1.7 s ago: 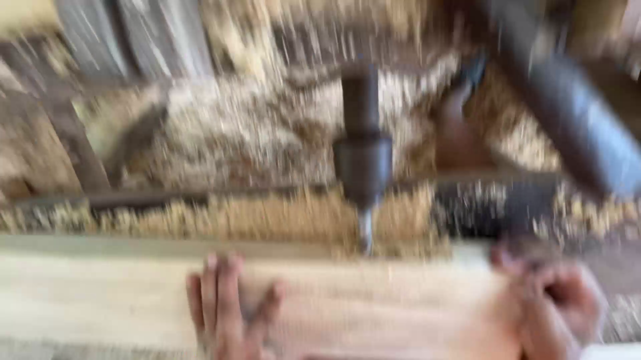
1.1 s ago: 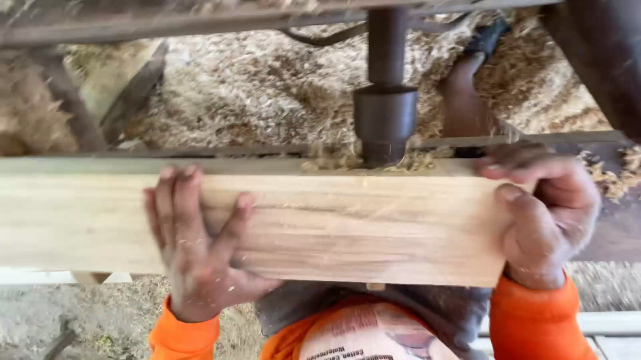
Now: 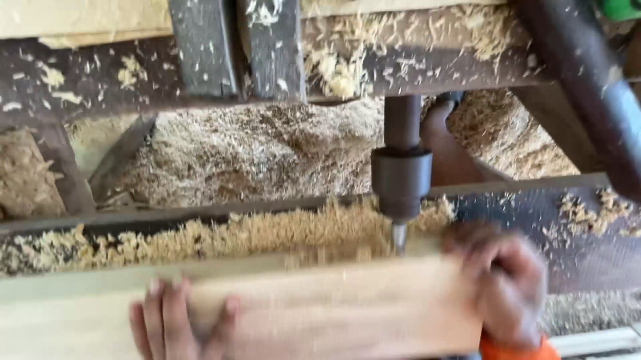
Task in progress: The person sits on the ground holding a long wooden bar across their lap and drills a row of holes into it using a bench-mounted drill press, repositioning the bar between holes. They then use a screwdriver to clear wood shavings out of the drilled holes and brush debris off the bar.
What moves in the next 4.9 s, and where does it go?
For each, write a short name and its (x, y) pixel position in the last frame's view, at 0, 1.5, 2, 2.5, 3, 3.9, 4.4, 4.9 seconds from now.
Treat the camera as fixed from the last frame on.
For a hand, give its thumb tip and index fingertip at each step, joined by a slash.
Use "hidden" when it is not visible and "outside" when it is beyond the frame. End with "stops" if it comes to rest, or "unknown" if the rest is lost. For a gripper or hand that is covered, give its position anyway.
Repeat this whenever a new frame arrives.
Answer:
long pale wooden bar: (240, 315) (247, 312) (279, 302) (264, 295) (268, 310) (265, 280) (252, 292) (240, 320)
left hand: (249, 309)/(230, 281) (285, 353)/(233, 294) (333, 330)/(294, 277) (340, 331)/(308, 273) (308, 305)/(294, 268) (312, 337)/(275, 269) (299, 326)/(256, 263) (266, 334)/(236, 279)
right hand: (476, 250)/(478, 258) (457, 266)/(469, 280) (543, 264)/(555, 272) (528, 256)/(546, 256) (539, 246)/(555, 243) (511, 240)/(516, 236) (486, 237)/(487, 230) (467, 246)/(474, 250)

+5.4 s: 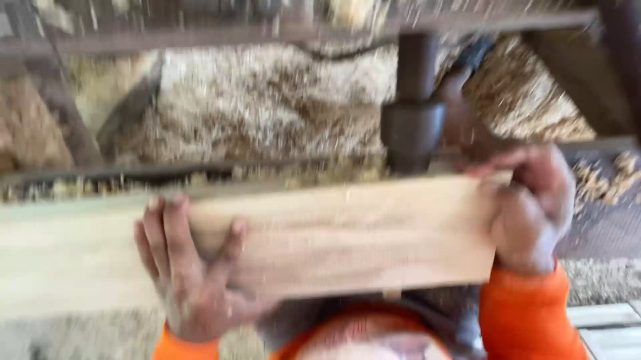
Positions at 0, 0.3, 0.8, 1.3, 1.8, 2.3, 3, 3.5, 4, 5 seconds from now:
long pale wooden bar: (245, 246) (238, 273) (232, 266) (248, 265) (261, 261) (251, 268) (258, 252) (246, 258) (250, 224) (233, 256)
left hand: (270, 284)/(242, 233) (309, 313)/(259, 242) (280, 306)/(237, 248) (302, 309)/(256, 249) (320, 297)/(290, 245) (305, 275)/(280, 233) (314, 291)/(275, 233) (308, 288)/(265, 224) (293, 283)/(254, 219) (280, 288)/(241, 227)
right hand: (487, 192)/(495, 188) (487, 213)/(498, 218) (463, 225)/(473, 234) (487, 221)/(497, 232) (520, 250)/(536, 245) (522, 248)/(540, 229) (513, 224)/(535, 216) (510, 215)/(532, 202) (497, 199)/(514, 174) (482, 211)/(497, 203)

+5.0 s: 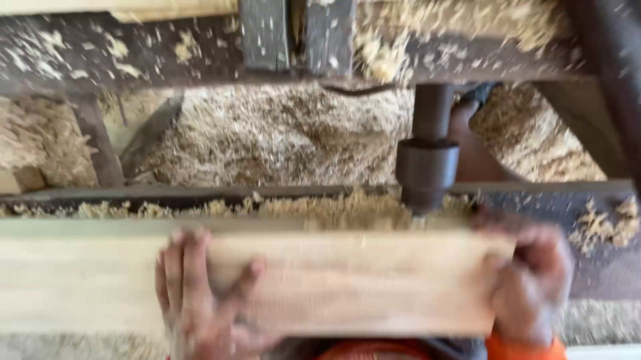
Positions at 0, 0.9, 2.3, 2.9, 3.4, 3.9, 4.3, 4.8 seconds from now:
long pale wooden bar: (250, 280) (261, 288) (281, 289) (279, 293) (262, 302) (180, 349) (185, 308) (203, 291)
left hand: (294, 315)/(260, 252) (315, 337)/(275, 275) (325, 328)/(291, 275) (342, 318)/(308, 261) (318, 334)/(284, 279) outside/(299, 330) (306, 287)/(267, 259) (314, 260)/(284, 243)
right hand: (494, 243)/(509, 236) (512, 269)/(532, 268) (535, 270)/(552, 266) (556, 247)/(570, 251) (506, 258)/(523, 260) (533, 307)/(547, 302) (518, 283)/(519, 265) (496, 268)/(515, 242)

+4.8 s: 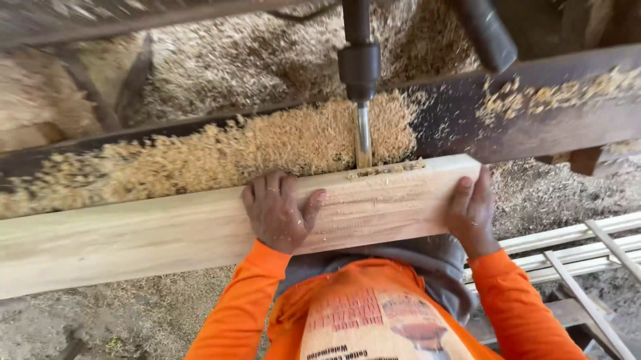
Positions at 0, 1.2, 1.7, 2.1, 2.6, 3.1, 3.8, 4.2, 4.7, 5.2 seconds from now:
long pale wooden bar: (235, 228) (193, 275) (209, 281) (202, 267) (196, 259) (166, 277) (163, 273) (164, 268) (154, 242) (150, 226)
dark-handled claw hammer: (479, 22) outside (429, 248) (505, 157) (460, 215) outside outside stops
green-handled screwdriver: hidden hidden hidden hidden hidden outside outside outside outside (472, 63)
left hand: (321, 190)/(294, 182) (325, 222)/(303, 226) (330, 225)/(305, 221) (331, 216)/(305, 211) (336, 222)/(307, 219) (326, 226)/(300, 236) (326, 230)/(290, 219) (304, 273)/(297, 228) (303, 235)/(307, 196) (293, 208)/(299, 185)
right hand: (464, 177)/(479, 157) outside (458, 276)/(466, 265) (547, 227)/(522, 183) (503, 240)/(500, 241) outside (458, 209)/(469, 207) (483, 246)/(508, 183) (528, 47)/outside unknown

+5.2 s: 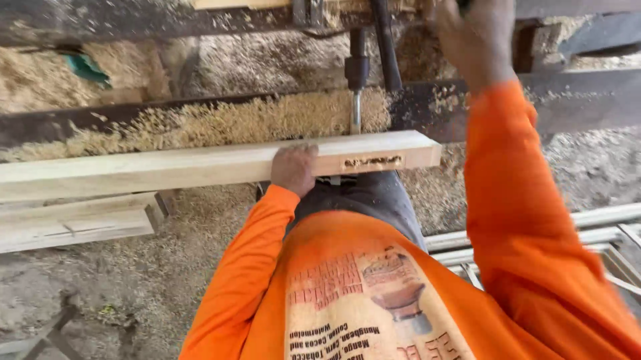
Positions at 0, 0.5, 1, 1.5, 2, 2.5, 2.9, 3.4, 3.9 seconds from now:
green-handled screwdriver: (421, 91) (433, 177) (419, 166) (411, 169) (401, 169) (396, 165) (416, 169) (411, 156) (394, 149)

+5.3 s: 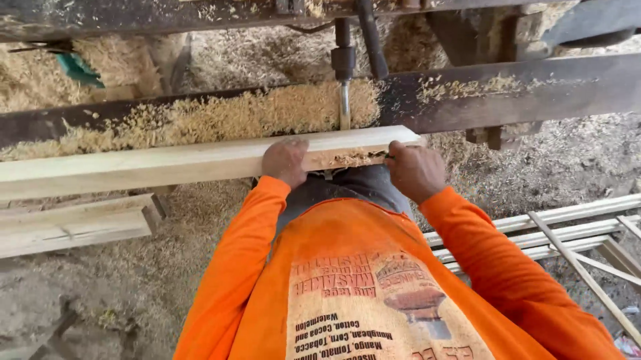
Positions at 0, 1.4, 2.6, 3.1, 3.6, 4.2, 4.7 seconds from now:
green-handled screwdriver: (387, 155) (418, 161) (395, 147) (359, 173) (411, 181) (395, 161) (378, 148)
right hand: (387, 160)/(396, 158) (410, 162)/(419, 157) (391, 159)/(399, 153) (375, 185)/(378, 171) (415, 184)/(418, 182) (384, 167)/(398, 161) (383, 160)/(396, 153)

